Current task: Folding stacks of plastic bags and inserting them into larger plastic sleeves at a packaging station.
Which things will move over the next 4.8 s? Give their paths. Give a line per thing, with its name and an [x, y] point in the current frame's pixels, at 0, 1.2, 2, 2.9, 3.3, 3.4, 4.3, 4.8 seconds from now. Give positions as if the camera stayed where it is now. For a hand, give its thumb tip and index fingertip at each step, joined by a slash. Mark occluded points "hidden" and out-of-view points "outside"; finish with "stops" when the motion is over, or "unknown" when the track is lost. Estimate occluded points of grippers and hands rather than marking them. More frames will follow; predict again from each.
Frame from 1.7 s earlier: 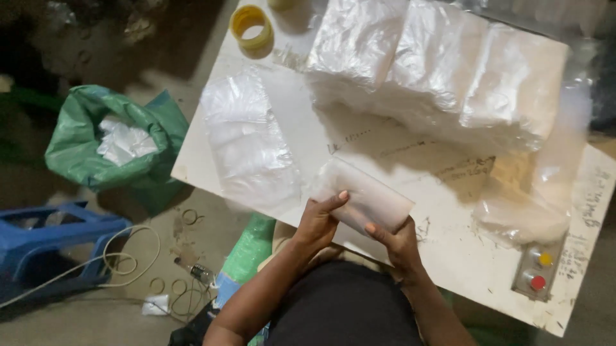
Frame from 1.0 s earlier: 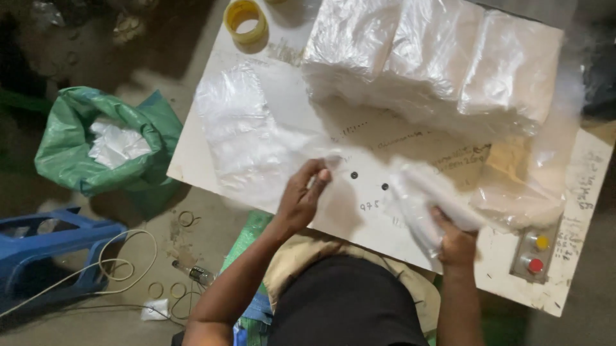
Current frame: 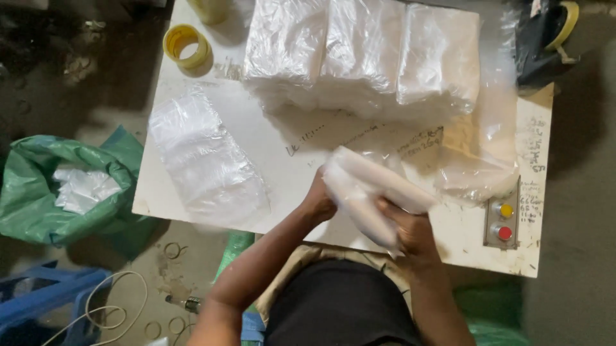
folded stack of plastic bags: [375, 195] [333, 166] [314, 167] [304, 163] stops
clear plastic sleeve: [361, 187] [338, 175] [336, 166] [322, 167] stops
folded stack of plastic bags: [483, 149] [483, 149] [483, 149] [467, 163] [426, 241] [390, 255] [338, 250] [306, 155]
left hand: [356, 177]/[352, 176] [375, 249]/[379, 243] [318, 173]/[313, 142] [341, 188]/[334, 165] [389, 235]/[408, 233] [373, 283]/[374, 270] [283, 207]/[334, 230] [292, 169]/[274, 145]
right hand: [377, 205]/[386, 187] [350, 152]/[327, 155] [280, 178]/[282, 137] [475, 128]/[478, 126] [421, 292]/[425, 272] [425, 274]/[416, 257] [361, 254]/[365, 250] [322, 174]/[333, 159]

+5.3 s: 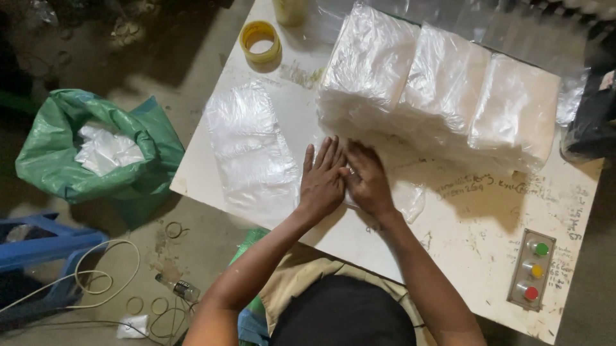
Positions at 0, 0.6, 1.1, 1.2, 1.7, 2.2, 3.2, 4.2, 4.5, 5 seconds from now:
folded stack of plastic bags: [357, 185] [359, 193] [376, 243] [371, 252] [525, 291] [454, 265] hidden hidden hidden hidden
clear plastic sleeve: [380, 190] [363, 201] [379, 248] [375, 257] [528, 302] [462, 279] hidden hidden hidden hidden
folded stack of plastic bags: [346, 173] [360, 180] [387, 232] [381, 242] [574, 292] [486, 259] [430, 211] [416, 217] [416, 202] [401, 215]
clear plastic sleeve: [252, 149] [252, 149] [257, 156] [255, 159] [405, 223] [391, 232] [376, 190] [386, 206] [399, 198] [397, 219]
left hand: [349, 171]/[347, 144] [352, 174]/[321, 137] [266, 192]/[258, 196] [270, 188]/[265, 193] [385, 201]/[398, 209] [371, 200]/[371, 204] [402, 213]/[407, 212] [425, 247]/[419, 249] [433, 247]/[434, 248] [422, 275]/[429, 247]
right hand: [338, 166]/[347, 148] [362, 181]/[370, 172] [372, 246]/[375, 220] [372, 253]/[374, 228] [550, 297]/[559, 288] [473, 275]/[473, 246] [406, 223]/[416, 208] [415, 228]/[419, 221] [412, 222]/[410, 226] [446, 210]/[435, 201]

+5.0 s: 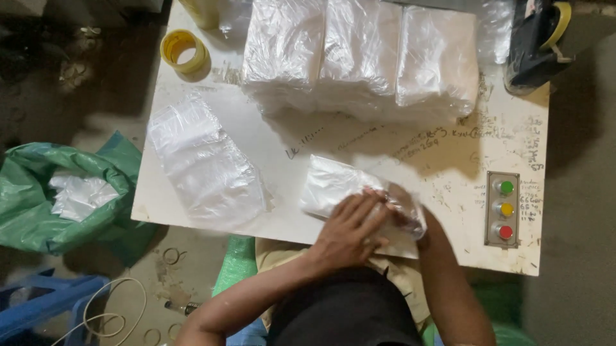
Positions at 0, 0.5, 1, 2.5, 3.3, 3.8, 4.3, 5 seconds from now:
folded stack of plastic bags: [346, 190] [356, 185] [359, 218] [326, 189] [385, 206] [389, 46] [370, 31] [368, 41]
clear plastic sleeve: [358, 194] [371, 185] [360, 209] [326, 189] [385, 206] [389, 46] [370, 31] [368, 41]
left hand: [386, 242]/[388, 214] [358, 195]/[361, 162] [349, 205]/[345, 198] [341, 200]/[333, 186] [387, 226]/[385, 223] [310, 44]/[311, 1] [310, 28]/outside [235, 44]/[235, 50]
right hand: [405, 172]/[396, 166] [307, 213]/[318, 159] [363, 213]/[351, 205] [580, 39]/[571, 49] [375, 208]/[368, 207] [398, 48]/outside [331, 41]/[347, 5] [483, 105]/[484, 105]

